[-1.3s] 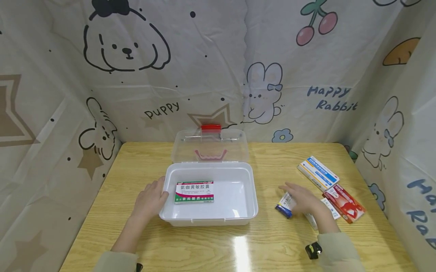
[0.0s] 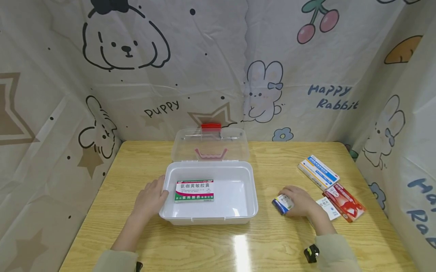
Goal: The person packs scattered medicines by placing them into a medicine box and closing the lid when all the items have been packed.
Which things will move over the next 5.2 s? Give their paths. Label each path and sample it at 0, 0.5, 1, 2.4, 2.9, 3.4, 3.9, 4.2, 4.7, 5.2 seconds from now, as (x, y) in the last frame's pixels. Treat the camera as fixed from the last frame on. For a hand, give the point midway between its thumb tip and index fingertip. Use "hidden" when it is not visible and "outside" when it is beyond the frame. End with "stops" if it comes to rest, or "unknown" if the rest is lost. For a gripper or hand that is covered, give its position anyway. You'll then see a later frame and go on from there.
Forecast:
small white medicine box with dark blue end: (285, 202) (285, 201) (285, 199) (282, 176) (272, 168) (258, 165) (243, 163) (232, 163) (221, 166) (209, 168)
right hand: (276, 201) (274, 200) (273, 196) (270, 174) (260, 167) (247, 164) (232, 163) (223, 164) (211, 165) (200, 166)

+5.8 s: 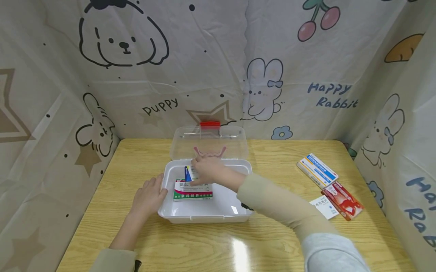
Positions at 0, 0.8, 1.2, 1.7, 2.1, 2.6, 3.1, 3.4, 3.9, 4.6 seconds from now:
small white medicine box with dark blue end: (198, 173) (189, 181) (189, 183) (191, 186) stops
right hand: (188, 172) (179, 181) (179, 184) (181, 186) (181, 186) (181, 185) (183, 184) (183, 182) (187, 178) (208, 162)

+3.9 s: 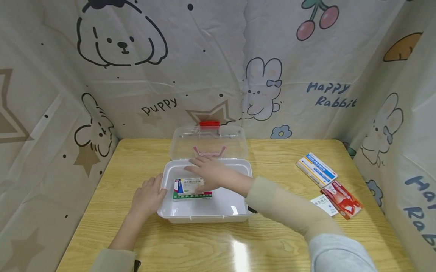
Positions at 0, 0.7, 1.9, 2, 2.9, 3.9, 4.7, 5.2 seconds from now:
right hand: (186, 178) (207, 162) (269, 143) (274, 143) (296, 154) (305, 165) (304, 168) (302, 169)

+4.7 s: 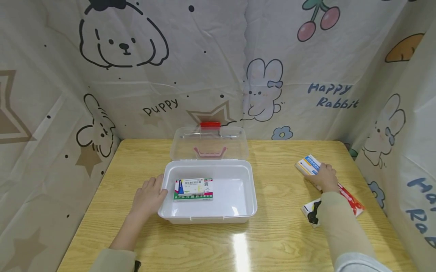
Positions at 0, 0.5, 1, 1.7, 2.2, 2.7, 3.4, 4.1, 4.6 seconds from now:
white medicine box with blue and orange stripes: (315, 172) (313, 172) (309, 173) (299, 160) (286, 151) (270, 148) (248, 158) (236, 169) (231, 176)
right hand: (306, 169) (303, 170) (300, 170) (290, 158) (278, 150) (263, 149) (243, 158) (231, 168) (225, 174)

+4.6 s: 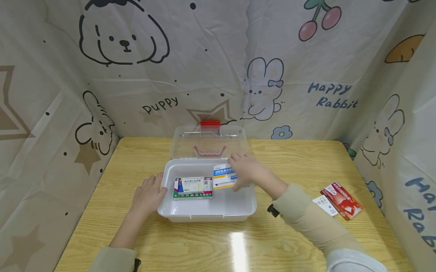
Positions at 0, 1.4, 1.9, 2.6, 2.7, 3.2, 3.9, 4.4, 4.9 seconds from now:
white medicine box with blue and orange stripes: (231, 175) (227, 187) (226, 188) (223, 195) (222, 195) (223, 197) (226, 196) stops
right hand: (225, 173) (221, 183) (221, 184) (220, 190) (220, 192) (219, 191) (215, 190) stops

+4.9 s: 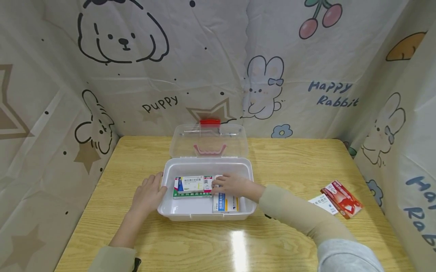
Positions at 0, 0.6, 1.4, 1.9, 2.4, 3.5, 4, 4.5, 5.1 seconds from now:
right hand: (214, 190) (214, 190) (239, 158) (276, 152) (307, 159) (330, 184) (330, 188) stops

